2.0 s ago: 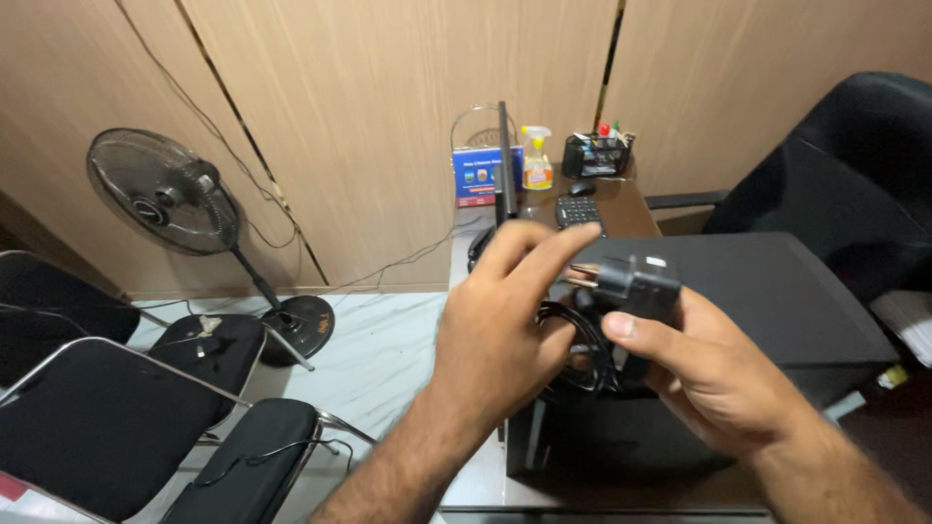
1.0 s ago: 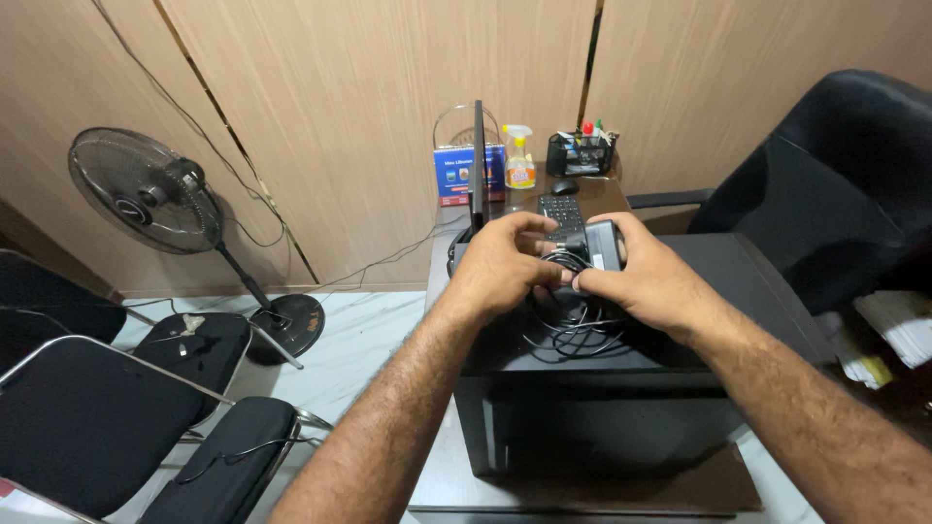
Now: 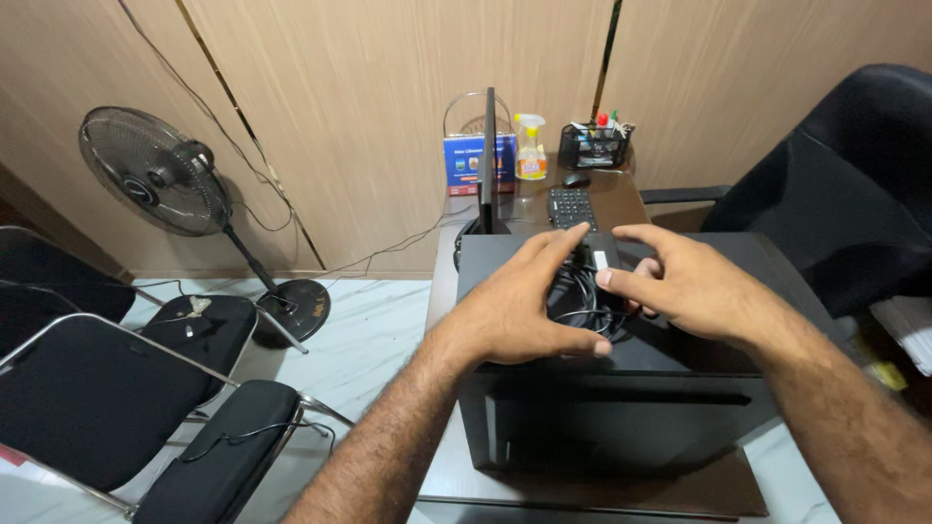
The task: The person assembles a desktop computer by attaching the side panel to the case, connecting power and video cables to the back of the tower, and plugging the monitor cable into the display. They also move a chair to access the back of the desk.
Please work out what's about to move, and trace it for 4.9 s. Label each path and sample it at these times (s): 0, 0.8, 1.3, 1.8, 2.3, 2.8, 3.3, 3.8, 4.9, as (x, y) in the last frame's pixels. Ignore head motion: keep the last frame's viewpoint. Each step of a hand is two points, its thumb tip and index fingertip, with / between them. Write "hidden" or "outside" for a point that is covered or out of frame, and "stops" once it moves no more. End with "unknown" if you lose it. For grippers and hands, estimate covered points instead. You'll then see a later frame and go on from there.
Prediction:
black power adapter with coiled cable: (590, 291) (488, 309) stops
black power cord: (250, 434) (250, 434) (250, 434) (250, 434) (250, 434) (250, 434) (212, 452) (79, 365) outside
left hand: (608, 358)/(584, 218) outside outside outside/(13, 510) (74, 470)/(51, 466) (86, 475)/(53, 473) (74, 486)/(36, 479) outside outside
right hand: (595, 278)/(611, 239) (373, 445)/(370, 425) (215, 445)/(223, 440) (160, 412)/(178, 405) (172, 396)/(188, 395) (184, 469)/(199, 459) (181, 458)/(207, 455) (0, 360)/(4, 358) (93, 308)/(103, 314)

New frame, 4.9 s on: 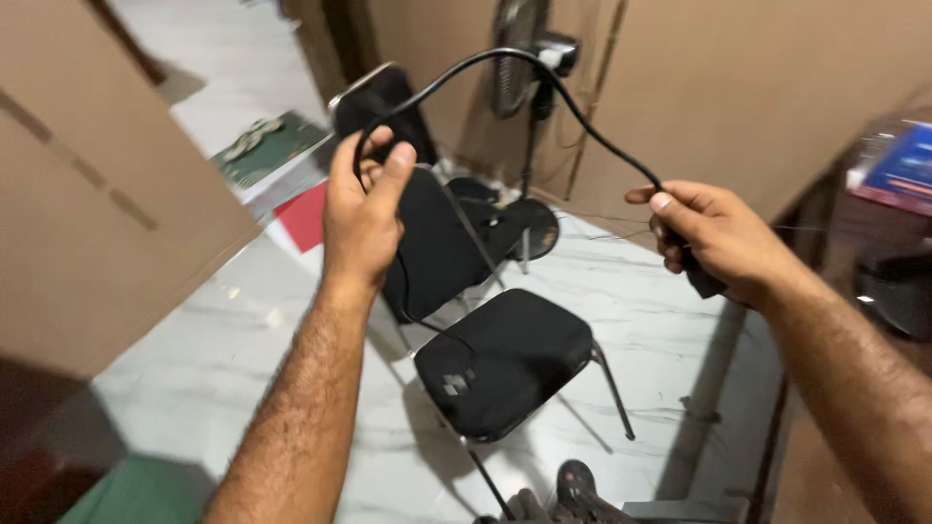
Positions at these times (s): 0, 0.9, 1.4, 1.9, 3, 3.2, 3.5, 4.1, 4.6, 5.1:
black power cord: (444, 77) outside outside (925, 397) outside outside outside outside outside outside
left hand: (401, 152)/(389, 137) outside outside outside outside outside outside outside outside outside
right hand: (658, 199)/(631, 204) outside outside outside outside outside outside outside outside outside

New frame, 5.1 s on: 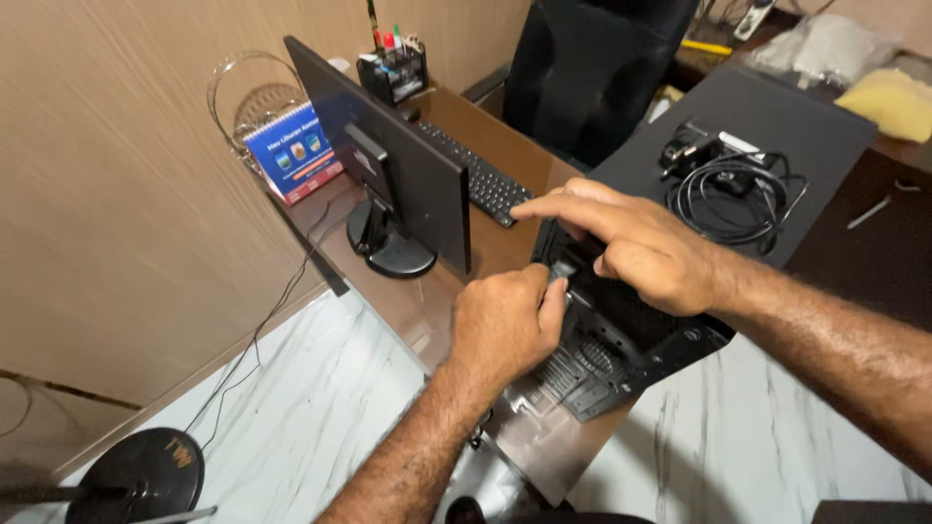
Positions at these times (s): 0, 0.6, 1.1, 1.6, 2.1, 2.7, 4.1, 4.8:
black power cord: (558, 275) (555, 283) (551, 278) (544, 282) (530, 304) (492, 354) hidden hidden
left hand: (562, 283)/(537, 296) (565, 287)/(540, 299) (563, 283)/(549, 279) (556, 288)/(558, 311) (522, 329)/(531, 344) (476, 378)/(453, 353) outside outside
right hand: (606, 274)/(524, 210) (613, 284)/(531, 222) (603, 277)/(527, 226) (562, 317)/(532, 272) (551, 299)/(532, 273) (528, 323)/(504, 268) outside outside

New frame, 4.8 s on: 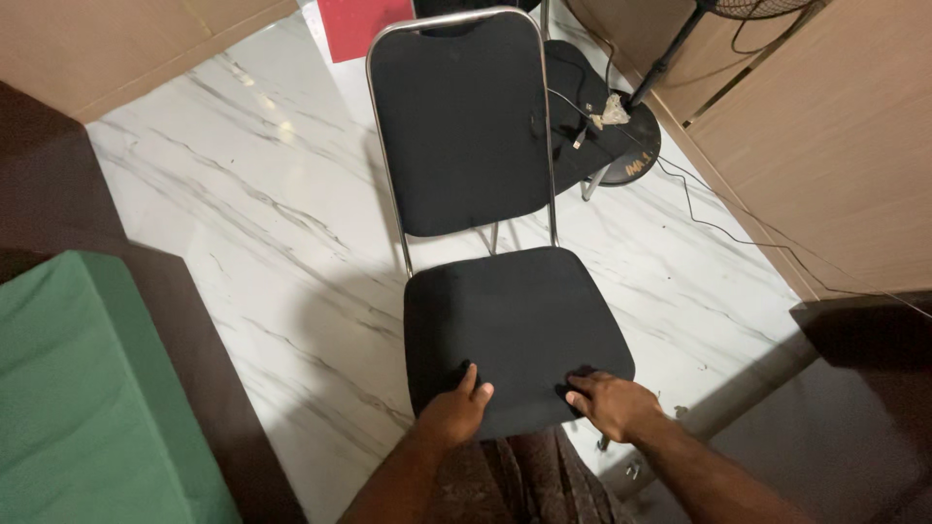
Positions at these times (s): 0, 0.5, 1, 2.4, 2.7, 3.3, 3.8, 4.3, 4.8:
black chair with metal frame: (488, 240) (510, 316) (519, 336) (494, 325) (449, 323) (423, 303) (420, 249) (497, 178) (558, 129)
left hand: (495, 381)/(474, 363) (489, 276)/(448, 205) (485, 225)/(458, 174) (436, 217)/(407, 181) (438, 216)/(420, 182) (428, 239)/(421, 201) (420, 254)/(419, 227) (394, 116)/(405, 109) outside
right hand: (564, 397)/(572, 378) (556, 333)/(578, 269) (553, 242)/(573, 145) (546, 232)/(549, 134) (483, 160)/(560, 141) (496, 164)/(603, 141) (490, 169)/(595, 142) (492, 182)/(593, 162) (520, 105)/(605, 112)

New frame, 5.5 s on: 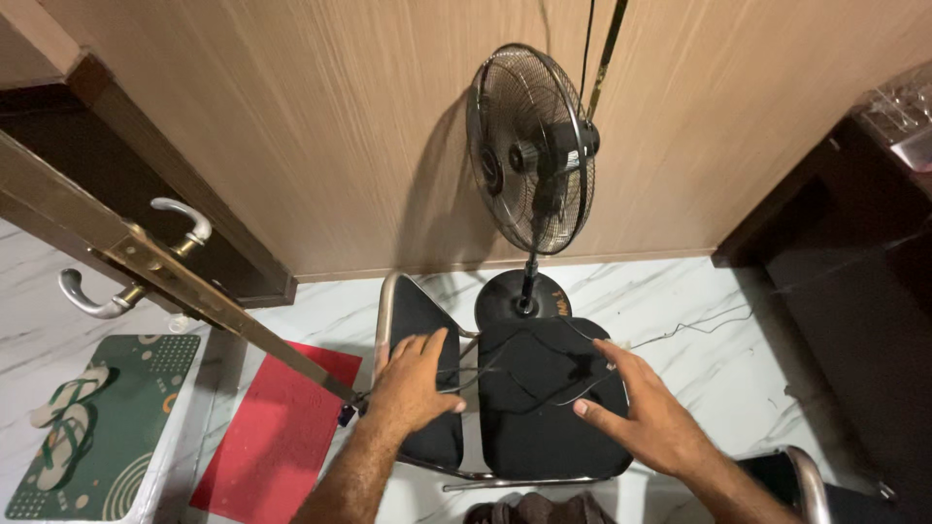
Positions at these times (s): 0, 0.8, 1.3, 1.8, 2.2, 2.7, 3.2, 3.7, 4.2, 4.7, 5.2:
black chair with metal frame: (495, 393) (495, 393) (495, 393) (495, 393) (495, 393) (495, 393) (495, 393) (495, 393) (481, 389) (516, 387) (570, 379)
black video cable bundle with blue connectors: (488, 367) (482, 356) (497, 379) (631, 331) (706, 371) outside outside outside outside stops
left hand: (459, 405)/(441, 325) (450, 369)/(435, 380) (469, 390)/(453, 403) (635, 371)/(655, 356) (779, 376)/(796, 360) outside (782, 361)/(763, 353) (590, 324)/(569, 304) (417, 356)/(392, 360) (471, 372)/(470, 353) (595, 331)/(565, 303)
right hand: (582, 408)/(602, 344) (582, 391)/(589, 342) (590, 402)/(591, 382) (604, 494)/(605, 416) (679, 493)/(667, 452) outside outside outside (806, 474)/(834, 459) (531, 472)/(554, 408) (582, 424)/(613, 348)

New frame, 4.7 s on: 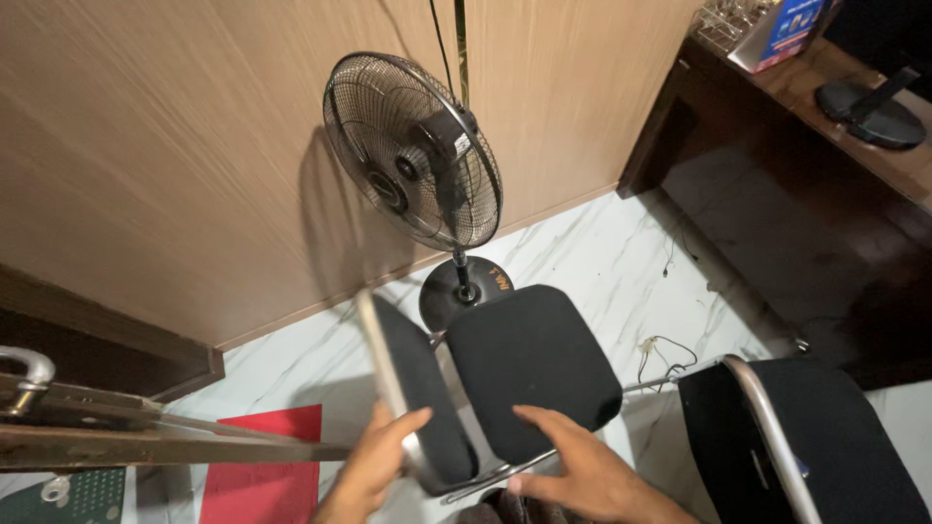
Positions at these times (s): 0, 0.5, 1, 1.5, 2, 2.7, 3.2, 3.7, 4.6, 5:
black chair with metal frame: (481, 386) (527, 359) (552, 344) (581, 332) (577, 342) (627, 315) (678, 252) (691, 205) (640, 187) (633, 189)
left hand: (428, 405)/(421, 382) (533, 324)/(498, 298) (559, 222)/(515, 164) (591, 193)/(573, 207) (575, 187)/(563, 226) (633, 141)/(589, 178) (684, 73)/(660, 115) (695, 40)/(684, 67) (634, 67)/(610, 102) (615, 107)/(603, 122)
right hand: (517, 484)/(520, 408) (549, 418)/(555, 332) (605, 397)/(604, 318) (654, 377)/(651, 310) (680, 365)/(680, 364) (780, 327)/(765, 323) (868, 228)/(828, 232) (866, 143)/(834, 165) (649, 183)/(655, 174) (644, 187)/(645, 166)

